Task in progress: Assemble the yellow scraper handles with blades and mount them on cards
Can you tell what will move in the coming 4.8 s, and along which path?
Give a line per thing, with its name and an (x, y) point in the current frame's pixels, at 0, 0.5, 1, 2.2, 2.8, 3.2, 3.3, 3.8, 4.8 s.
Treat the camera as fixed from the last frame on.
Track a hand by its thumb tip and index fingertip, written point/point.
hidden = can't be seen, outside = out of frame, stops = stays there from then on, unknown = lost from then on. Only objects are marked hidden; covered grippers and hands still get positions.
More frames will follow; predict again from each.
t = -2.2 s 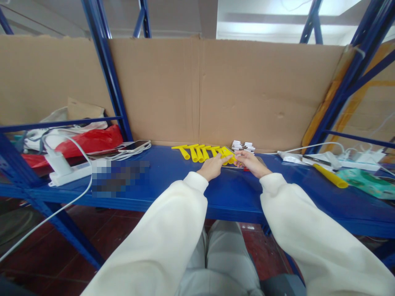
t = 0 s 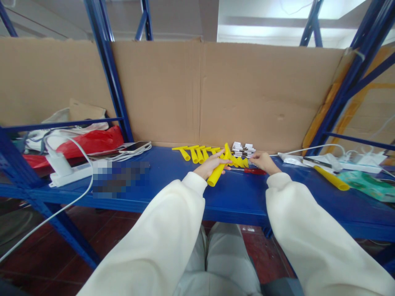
yellow scraper handle: (219, 169) (222, 172) (222, 172) (212, 164) stops
red-handled screwdriver: (249, 171) (249, 171) (249, 171) (249, 171) (248, 170) (251, 161) (251, 160) (251, 157) (251, 157)
left hand: (231, 161)/(222, 149) (233, 168)/(231, 154) (232, 169)/(232, 155) (219, 156)/(210, 143) (216, 158)/(208, 146) stops
right hand: (246, 158)/(248, 160) (233, 155)/(238, 157) (233, 156)/(238, 155) (246, 168)/(251, 169) (244, 173)/(248, 172) (249, 166)/(252, 165) (250, 164)/(254, 164) (249, 159)/(253, 160) (249, 159)/(254, 160)

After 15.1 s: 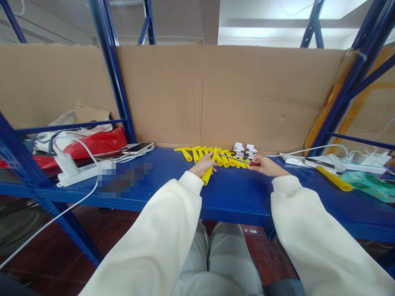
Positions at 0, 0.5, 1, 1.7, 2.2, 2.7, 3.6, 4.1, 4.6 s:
red-handled screwdriver: (251, 164) (251, 164) (254, 163) (252, 167) (250, 169) (250, 169) (244, 168) stops
left hand: (216, 165)/(211, 151) (217, 162)/(214, 150) (217, 160)/(217, 149) (215, 166)/(209, 149) (218, 165)/(213, 150) (214, 162)/(213, 151) (209, 158)/(214, 151) stops
right hand: (245, 167)/(253, 165) (246, 167)/(253, 166) (251, 167)/(254, 165) (251, 171)/(253, 170) (250, 173)/(251, 173) (247, 170)/(248, 170) (247, 147)/(252, 150) (242, 145)/(247, 145) (246, 147)/(250, 147)

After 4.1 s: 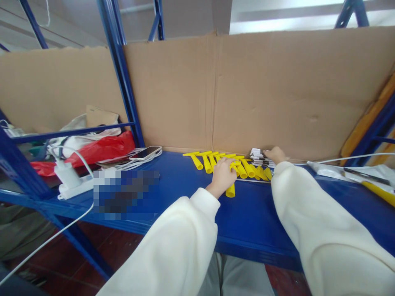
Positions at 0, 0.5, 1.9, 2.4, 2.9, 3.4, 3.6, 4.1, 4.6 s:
yellow scraper handle: (230, 183) (230, 183) (231, 185) (231, 185) (232, 183) (216, 160) (211, 160) (213, 161) (243, 177)
black and white display card: (267, 153) (268, 156) (245, 162) (241, 157) (252, 152) (251, 156) (250, 160) (241, 166) (236, 165)
left hand: (231, 169)/(237, 160) (228, 169)/(234, 160) (239, 165)/(238, 170) (224, 162)/(224, 161) (236, 178)/(231, 174) (223, 155)/(221, 158) (214, 149)/(208, 154) (225, 152)/(219, 160) (233, 159)/(227, 158)
right hand: (261, 151)/(267, 151) (267, 154)/(272, 154) (250, 161)/(259, 155) (251, 163)/(255, 163) (259, 155)/(263, 158) (263, 153)/(265, 159) (262, 154)/(264, 160) (254, 162)/(256, 166) (250, 165)/(253, 168)

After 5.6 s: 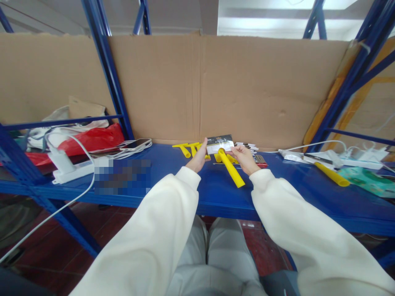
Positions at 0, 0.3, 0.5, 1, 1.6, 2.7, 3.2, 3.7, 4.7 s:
yellow scraper handle: (230, 168) (230, 167) (226, 166) (230, 172) (236, 170) hidden hidden hidden (325, 170)
black and white display card: (220, 144) (217, 146) (214, 145) (211, 155) (219, 147) (310, 154) (307, 156) (301, 154) (308, 156)
left hand: (208, 138)/(216, 145) (213, 146)/(212, 147) (211, 146)/(211, 145) (208, 155)/(205, 144) (207, 143)/(206, 143) (214, 153)/(212, 148) (219, 155)/(216, 151) (217, 157)/(217, 155) (188, 155)/(184, 151)
right hand: (227, 145)/(232, 150) (224, 150)/(230, 145) (221, 152)/(226, 144) (217, 165)/(215, 156) (225, 160)/(216, 156) (313, 163)/(309, 163) (313, 161)/(310, 164) (304, 156)/(296, 155) (259, 151)/(255, 148)

